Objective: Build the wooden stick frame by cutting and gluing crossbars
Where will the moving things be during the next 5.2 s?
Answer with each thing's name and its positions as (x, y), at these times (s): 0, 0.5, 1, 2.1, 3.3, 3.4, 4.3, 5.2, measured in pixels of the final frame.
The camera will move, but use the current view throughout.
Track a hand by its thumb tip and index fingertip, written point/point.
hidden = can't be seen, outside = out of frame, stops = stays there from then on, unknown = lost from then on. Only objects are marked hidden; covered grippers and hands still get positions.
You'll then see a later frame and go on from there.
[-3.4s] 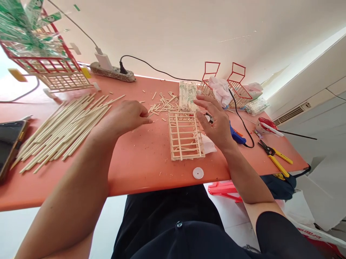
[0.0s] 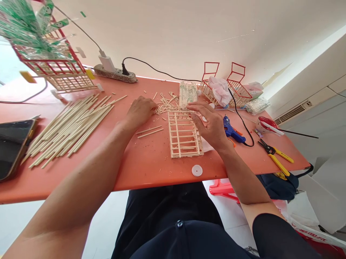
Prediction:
right hand: (190, 114)/(184, 109) (223, 98)/(215, 91) (251, 90)/(242, 83) (232, 94)/(223, 91) (191, 113)/(183, 114) (192, 112)/(184, 115) (188, 114)/(180, 114) (190, 114)/(183, 113)

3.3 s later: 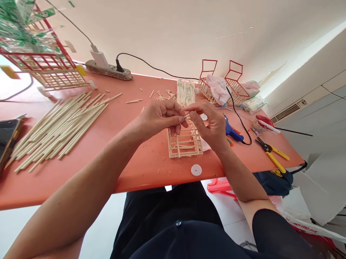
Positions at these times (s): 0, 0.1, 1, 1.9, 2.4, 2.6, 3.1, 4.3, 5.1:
short wooden stick: (184, 117) (184, 117) (184, 118) (186, 118) (186, 114) (188, 114) (185, 120) (185, 118) (180, 126)
short wooden stick: (187, 116) (187, 116) (184, 116) (184, 115) (184, 111) (185, 110) (184, 112) (177, 114) (174, 123)
left hand: (191, 120)/(184, 118) (191, 121)/(183, 118) (191, 119)/(181, 116) (192, 116)/(183, 119) (192, 117)/(184, 120) (193, 116)/(184, 122) (194, 120)/(187, 128) (192, 123)/(185, 130) (190, 125)/(183, 134)
right hand: (190, 112)/(182, 113) (191, 111)/(183, 114) (187, 113)/(178, 113) (189, 112)/(182, 112) (185, 118)/(180, 103) (184, 119)/(184, 95) (188, 112)/(185, 116) (176, 126)/(173, 103) (175, 135)/(169, 104)

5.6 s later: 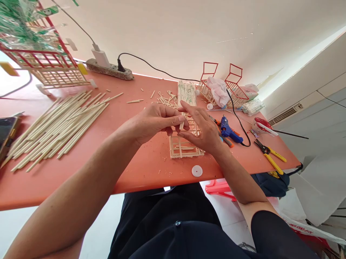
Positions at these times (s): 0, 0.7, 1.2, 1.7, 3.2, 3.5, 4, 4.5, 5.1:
short wooden stick: (182, 125) (150, 96) hidden hidden (176, 117) (181, 121) (183, 123) stops
short wooden stick: (181, 125) (152, 94) (139, 101) (131, 101) stops
short wooden stick: hidden hidden hidden hidden (182, 115) (184, 118) (185, 118) (184, 119) (185, 123)
left hand: (193, 121)/(184, 129) (154, 97)/(153, 103) (139, 99)/(136, 104) (162, 111)/(164, 113) (178, 118)/(174, 120) (183, 121)/(180, 125) (188, 123)/(186, 129) (194, 121)/(181, 128) (194, 122)/(183, 128)
right hand: (175, 134)/(176, 99) (181, 127)/(176, 111) (182, 125)/(177, 111) (182, 124)/(176, 112) (188, 118)/(183, 105) (187, 117)/(187, 119) (186, 117)/(188, 122) (178, 130)/(180, 100) (176, 130)/(176, 111)

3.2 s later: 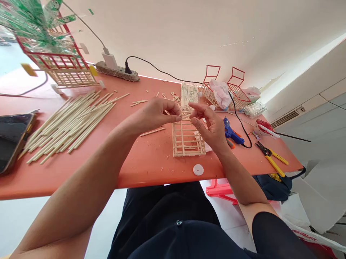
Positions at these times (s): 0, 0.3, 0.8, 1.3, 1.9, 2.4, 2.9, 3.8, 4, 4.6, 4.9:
short wooden stick: (179, 117) (184, 121) (186, 122) (185, 121) (187, 122) (185, 119) (186, 120) stops
short wooden stick: (185, 115) (187, 118) (188, 117) (187, 118) (188, 122) (187, 119) (188, 120) stops
left hand: (181, 118)/(177, 120) (186, 121)/(183, 125) (191, 122)/(189, 129) (196, 120)/(184, 127) (197, 122)/(186, 128) (198, 120)/(187, 123) (198, 122)/(186, 123) (195, 122)/(185, 123) (196, 123)/(187, 123) (196, 110)/(190, 122) (196, 120)/(190, 129)
right hand: (191, 117)/(187, 106) (190, 116)/(189, 119) (189, 117)/(191, 122) (181, 129)/(184, 101) (179, 129)/(179, 111) (180, 131)/(182, 103) (182, 130)/(182, 109) (180, 130)/(181, 108) (181, 128)/(181, 110) (183, 126)/(184, 110) (183, 126)/(182, 112)

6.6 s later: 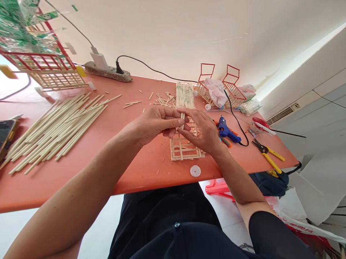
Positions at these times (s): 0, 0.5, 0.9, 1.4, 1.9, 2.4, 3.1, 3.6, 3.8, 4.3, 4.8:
short wooden stick: (182, 121) (181, 119) (181, 115) (180, 113) (180, 114) (180, 114) (179, 112) (180, 113) stops
left hand: (192, 124)/(185, 128) (190, 123)/(183, 126) (189, 121)/(183, 122) (193, 117)/(181, 123) (193, 119)/(180, 126) (192, 120)/(181, 125) (191, 117)/(179, 124) (190, 118)/(179, 124) (190, 118)/(179, 124) (190, 121)/(181, 126) (189, 121)/(179, 127)
right hand: (177, 129)/(175, 111) (176, 130)/(177, 109) (178, 127)/(178, 107) (185, 120)/(180, 110) (189, 116)/(183, 117) (190, 116)/(186, 119) (187, 117)/(184, 120) (186, 118)/(183, 122) stops

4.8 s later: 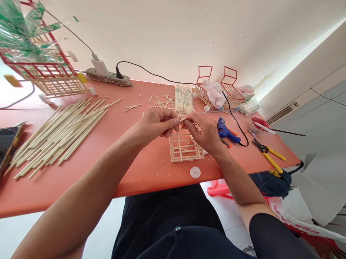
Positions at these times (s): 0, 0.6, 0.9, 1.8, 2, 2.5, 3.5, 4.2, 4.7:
short wooden stick: (183, 119) (183, 120) (182, 120) (182, 122) (182, 122) (183, 121) (178, 114) (182, 122) (182, 122)
left hand: (187, 123)/(178, 129) (188, 123)/(182, 134) (190, 124)/(179, 132) (192, 126)/(185, 131) (193, 126)/(186, 132) (194, 125)/(186, 131) (187, 111)/(179, 121) (193, 123)/(184, 127) (192, 120)/(185, 129)
right hand: (183, 120)/(182, 126) (184, 120)/(182, 121) (179, 127)/(178, 113) (177, 129)/(174, 115) (178, 129)/(174, 116) (175, 130)/(175, 114) (184, 129)/(184, 104) (176, 131)/(176, 114) (178, 129)/(176, 112)

